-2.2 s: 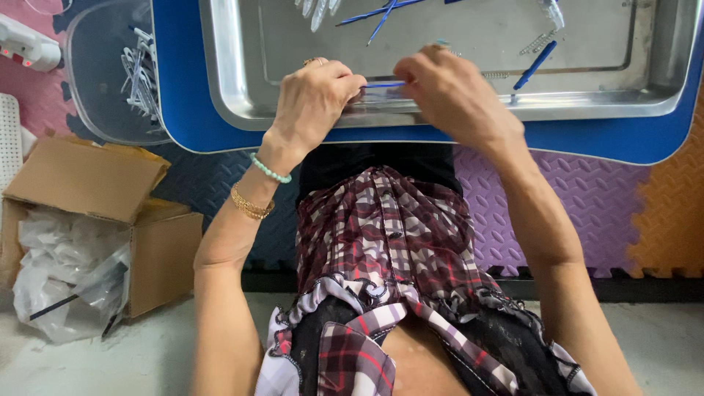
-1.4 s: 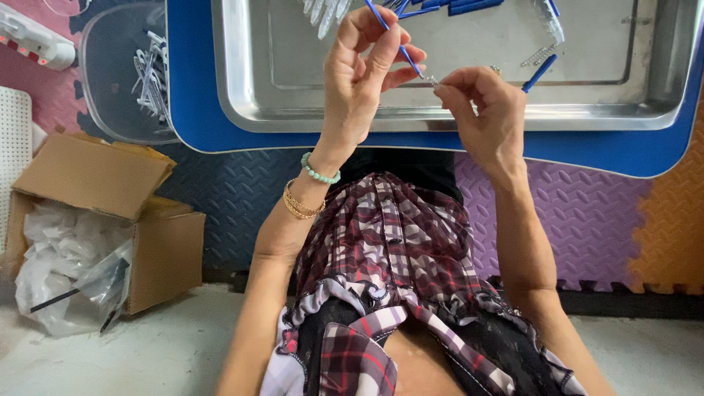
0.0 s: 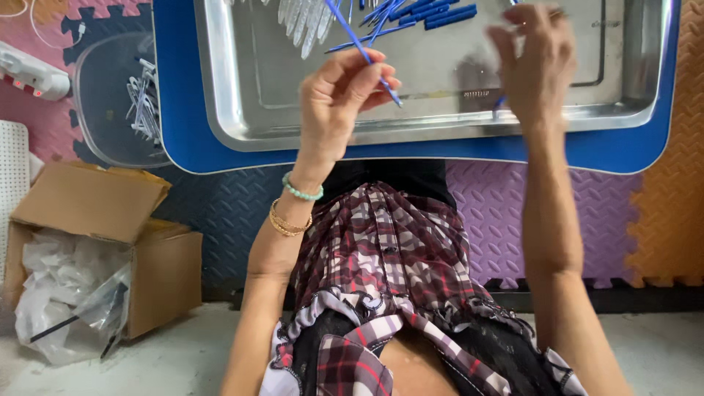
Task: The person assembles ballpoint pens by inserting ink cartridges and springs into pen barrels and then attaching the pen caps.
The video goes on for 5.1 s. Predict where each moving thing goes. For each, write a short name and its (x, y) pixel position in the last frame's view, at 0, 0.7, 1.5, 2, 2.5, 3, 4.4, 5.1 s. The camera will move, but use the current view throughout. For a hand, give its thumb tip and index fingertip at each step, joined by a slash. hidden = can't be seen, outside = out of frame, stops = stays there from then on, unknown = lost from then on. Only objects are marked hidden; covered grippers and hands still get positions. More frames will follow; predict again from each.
thin blue ink cartridge: (362, 48) (337, 34) (336, 24) (344, 9) (365, 18) (412, 133) hidden hidden
small metal spring: (397, 101) (369, 66) hidden hidden hidden hidden hidden hidden
translucent white pen barrel: hidden (428, 87) (415, 100) (403, 107) (394, 107) (409, 117) (387, 107) (380, 74)
dark blue pen plunger: hidden hidden hidden hidden hidden hidden (449, 37) (430, 70)
left hand: (380, 75)/(383, 62) (332, 35)/(339, 21) (342, 33)/(350, 17) (355, 37)/(368, 15) (373, 61)/outside (425, 131)/(430, 76) (390, 98)/(411, 73) (414, 83)/(413, 72)
right hand: (492, 24)/(508, 17) (467, 128)/(466, 123) (448, 143)/(444, 134) (428, 147)/(424, 143) (419, 149)/(412, 144) (419, 155)/(410, 149) (465, 38)/(467, 30) (437, 80)/(442, 62)

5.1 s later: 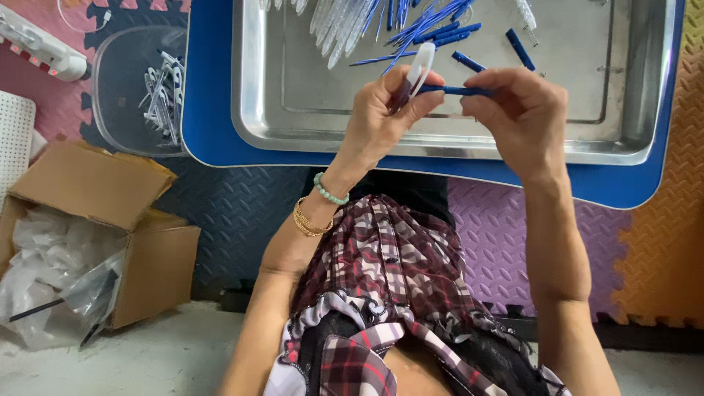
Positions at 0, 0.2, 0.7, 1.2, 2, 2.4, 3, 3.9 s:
translucent white pen barrel: (409, 88) (412, 89) (430, 96) (439, 112) (436, 121) (438, 122) (437, 126) (429, 142)
dark blue pen plunger: (456, 90) (447, 97) (524, 41) (513, 51) (510, 67) (523, 65) (509, 73) (496, 67)
left hand: (441, 100)/(440, 90) (442, 102)/(440, 98) (439, 109)/(449, 71) (449, 121)/(459, 79) (450, 133)/(465, 93) (451, 134)/(466, 93) (450, 135)/(467, 96) (440, 119)/(474, 106)
right hand: (461, 100)/(467, 85) (457, 103)/(452, 96) (517, 56)/outside (515, 48)/(553, 20) (514, 53)/(531, 35) (535, 46)/(560, 33) (508, 57)/(536, 44) (493, 54)/(518, 44)

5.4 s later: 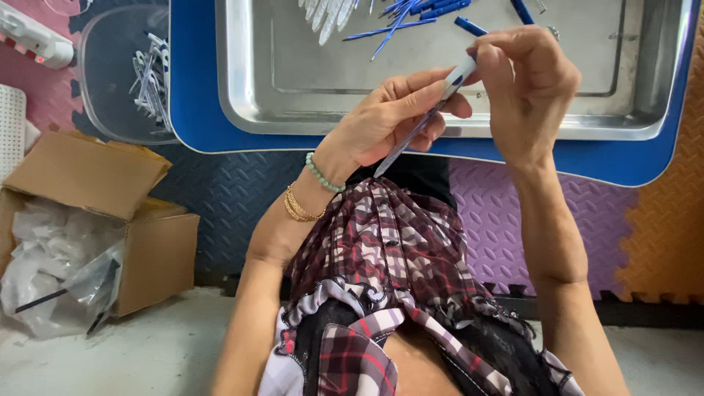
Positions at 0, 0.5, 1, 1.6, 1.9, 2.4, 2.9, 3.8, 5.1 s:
dark blue pen plunger: (475, 55) (457, 62) (477, 55) (480, 71) (481, 70) (489, 77) (486, 79) (484, 73) hidden
left hand: (440, 89)/(470, 79) (435, 86)/(461, 84) (434, 91)/(465, 72) (435, 95)/(460, 101) (435, 102)/(459, 99) (439, 104)/(465, 101) (440, 100)/(465, 108) (439, 96)/(462, 103) (435, 99)/(451, 93)
right hand: (488, 45)/(487, 58) (467, 59)/(464, 63) (482, 47)/(475, 39) (486, 56)/(491, 63) (479, 48)/(490, 67) (495, 56)/(500, 68) (486, 65)/(500, 77) (484, 57)/(490, 58) (471, 57)/(490, 82)

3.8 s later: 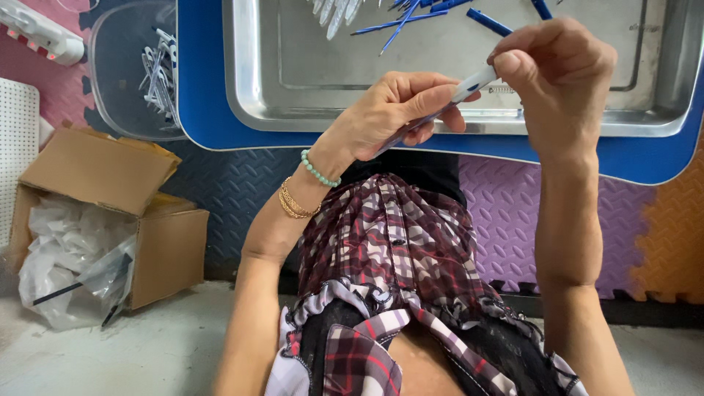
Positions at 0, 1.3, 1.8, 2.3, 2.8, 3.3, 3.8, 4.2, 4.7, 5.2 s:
translucent white pen barrel: (437, 112) (435, 103) (429, 107) (428, 112) (420, 115) (421, 115) (419, 116) (431, 112) (432, 116) (437, 114)
dark blue pen plunger: (496, 69) hidden (485, 75) (482, 77) (480, 70) (483, 66) (472, 60) (490, 63) (486, 73) (492, 73)
left hand: (449, 94)/(473, 101) (444, 97)/(462, 90) (439, 96)/(463, 95) (435, 98)/(460, 96) (434, 97)/(458, 105) (431, 92)/(459, 106) (428, 88)/(459, 98) (440, 92)/(462, 112) (440, 98)/(466, 111) (445, 97)/(471, 111)
right hand: (497, 52)/(503, 53) (483, 52)/(502, 78) (493, 64)/(488, 66) (486, 62)/(491, 75) (485, 50)/(491, 60) (490, 38)/(497, 51) (477, 63)/(474, 59) (497, 50)/(499, 57) (486, 60)/(495, 76) (490, 61)/(514, 72)

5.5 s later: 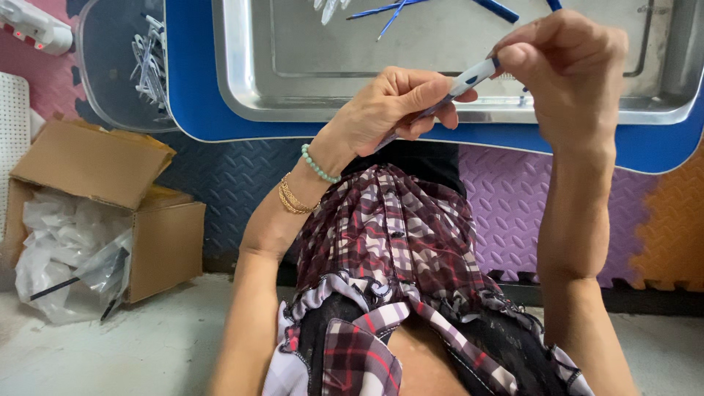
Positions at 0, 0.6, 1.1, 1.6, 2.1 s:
right hand: (500, 47)/(501, 49) (494, 49)/(506, 56) (512, 32)/(500, 30) (489, 48)/(499, 44) (486, 44)/(503, 57)

